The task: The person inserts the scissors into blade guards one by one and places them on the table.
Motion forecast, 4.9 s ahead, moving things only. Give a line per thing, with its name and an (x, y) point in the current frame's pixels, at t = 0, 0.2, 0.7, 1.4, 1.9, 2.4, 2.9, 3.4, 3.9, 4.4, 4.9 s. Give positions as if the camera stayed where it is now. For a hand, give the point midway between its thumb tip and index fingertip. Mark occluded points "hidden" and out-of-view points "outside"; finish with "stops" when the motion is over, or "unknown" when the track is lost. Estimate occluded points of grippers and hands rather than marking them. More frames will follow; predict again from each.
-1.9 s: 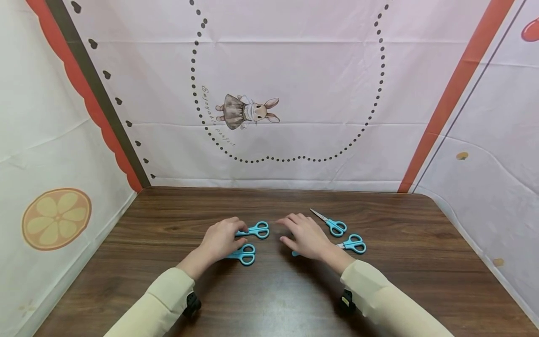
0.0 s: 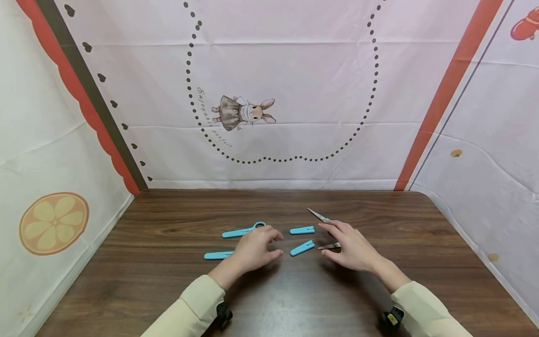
left hand: (280, 247) (282, 248) (288, 247) (292, 248) (296, 251) stops
right hand: (318, 239) (323, 241) (332, 239) (343, 239) (346, 240) stops

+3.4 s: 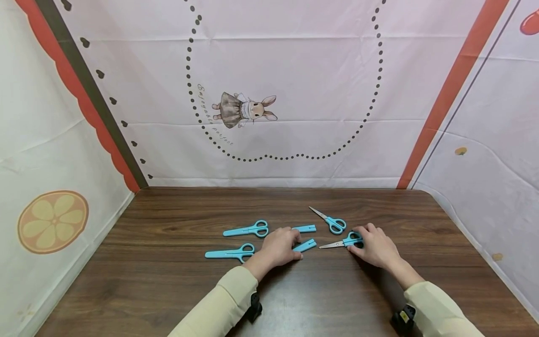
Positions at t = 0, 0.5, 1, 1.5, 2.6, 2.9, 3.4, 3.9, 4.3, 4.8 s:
blue-handled scissors: (347, 242) (347, 243) (348, 243) (348, 243) (348, 242) (348, 242) (345, 243) (341, 242) (339, 239) (335, 237)
blue blade guard: (305, 245) (305, 245) (306, 246) (306, 249) (304, 250) (303, 250) (300, 248) (293, 245) (288, 244) (281, 244)
left hand: (298, 250) (299, 251) (299, 252) (298, 253) (295, 252) (294, 253) (292, 250) (284, 248) (279, 247) (272, 247)
right hand: (349, 241) (350, 241) (350, 241) (351, 239) (353, 239) (352, 240) (349, 241) (346, 241) (344, 237) (339, 235)

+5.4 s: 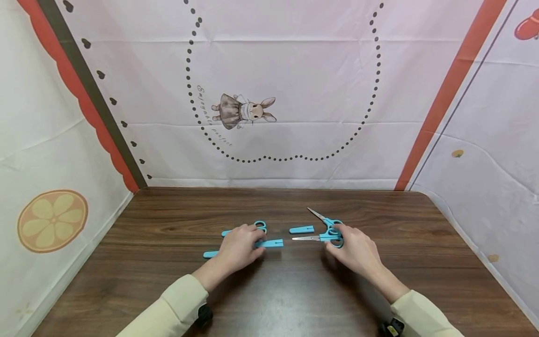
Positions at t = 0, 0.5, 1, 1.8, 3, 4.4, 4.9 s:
blue-handled scissors: (323, 237) (318, 236) (310, 237) (305, 239) (296, 241) stops
right hand: (327, 236) (321, 234) (314, 236) (308, 237) (299, 240) (297, 238) (296, 237)

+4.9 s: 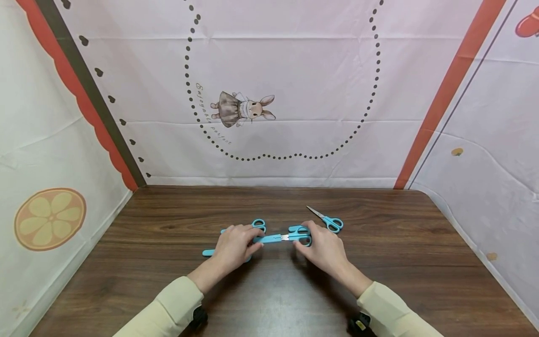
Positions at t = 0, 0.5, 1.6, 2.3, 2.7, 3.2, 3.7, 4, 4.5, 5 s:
right hand: (295, 235) (295, 235) (295, 234) (295, 235) (294, 235) (292, 235) (292, 236) (292, 239) (293, 246) (294, 249)

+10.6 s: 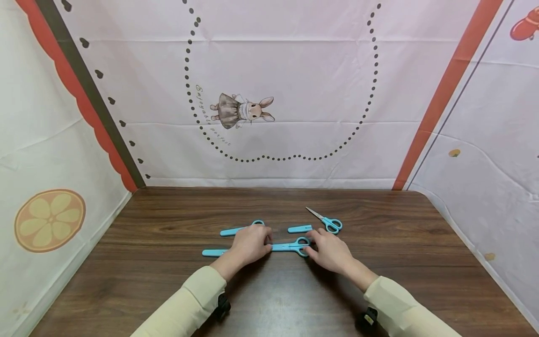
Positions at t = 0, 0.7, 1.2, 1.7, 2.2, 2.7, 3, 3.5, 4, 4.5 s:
left hand: (268, 244) (276, 237) (280, 233) (284, 230) (287, 229) (287, 228) (288, 228) (289, 228) stops
right hand: (303, 244) (308, 237) (314, 231) (323, 225) (328, 224) stops

